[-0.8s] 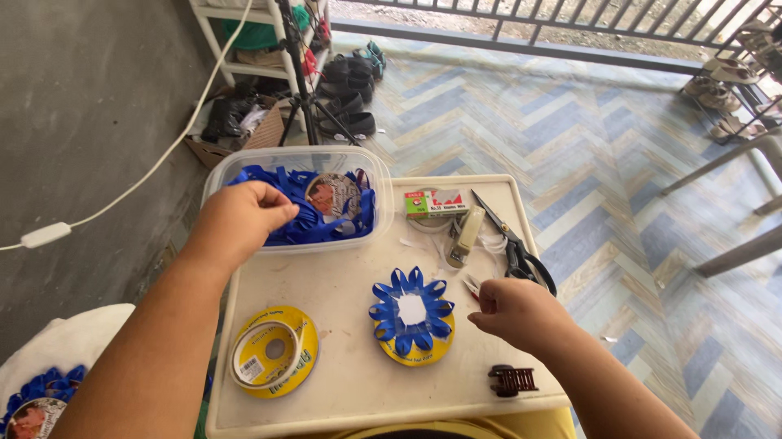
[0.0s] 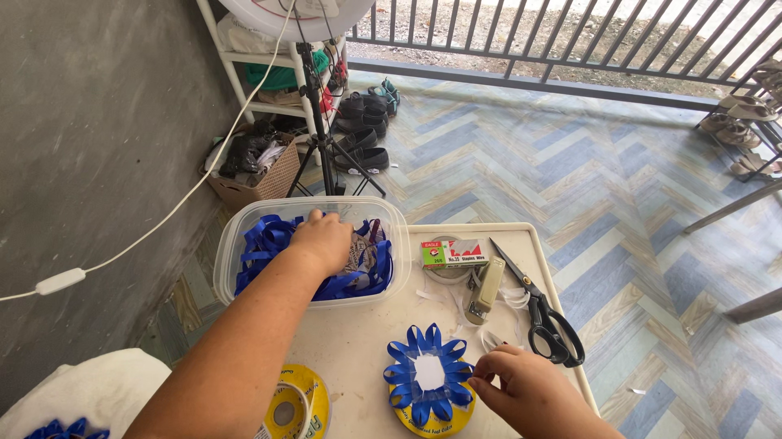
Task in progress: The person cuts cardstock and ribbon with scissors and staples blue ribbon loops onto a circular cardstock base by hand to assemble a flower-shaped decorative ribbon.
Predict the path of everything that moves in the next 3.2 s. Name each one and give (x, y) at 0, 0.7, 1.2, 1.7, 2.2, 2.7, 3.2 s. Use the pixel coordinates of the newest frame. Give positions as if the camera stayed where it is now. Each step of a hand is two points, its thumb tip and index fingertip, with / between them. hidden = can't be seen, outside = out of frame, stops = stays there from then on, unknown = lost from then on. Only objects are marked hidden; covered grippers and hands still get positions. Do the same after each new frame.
round printed photo card: (349, 251) (330, 216) (318, 253) stops
white cardstock circle: hidden hidden hidden hidden hidden (404, 272) (485, 308)
left hand: (338, 243)/(347, 234) (315, 211)/(312, 201) (309, 239)/(319, 228) (348, 239)/(352, 235) (349, 246)/(353, 242) (383, 245)/(380, 244) (473, 337)/(446, 282)
right hand: (473, 385)/(474, 376) (485, 387)/(492, 386) (483, 391)/(486, 388) (490, 391)/(497, 389) (505, 378)/(513, 377) (504, 351)/(499, 352) (511, 324)/(509, 323)

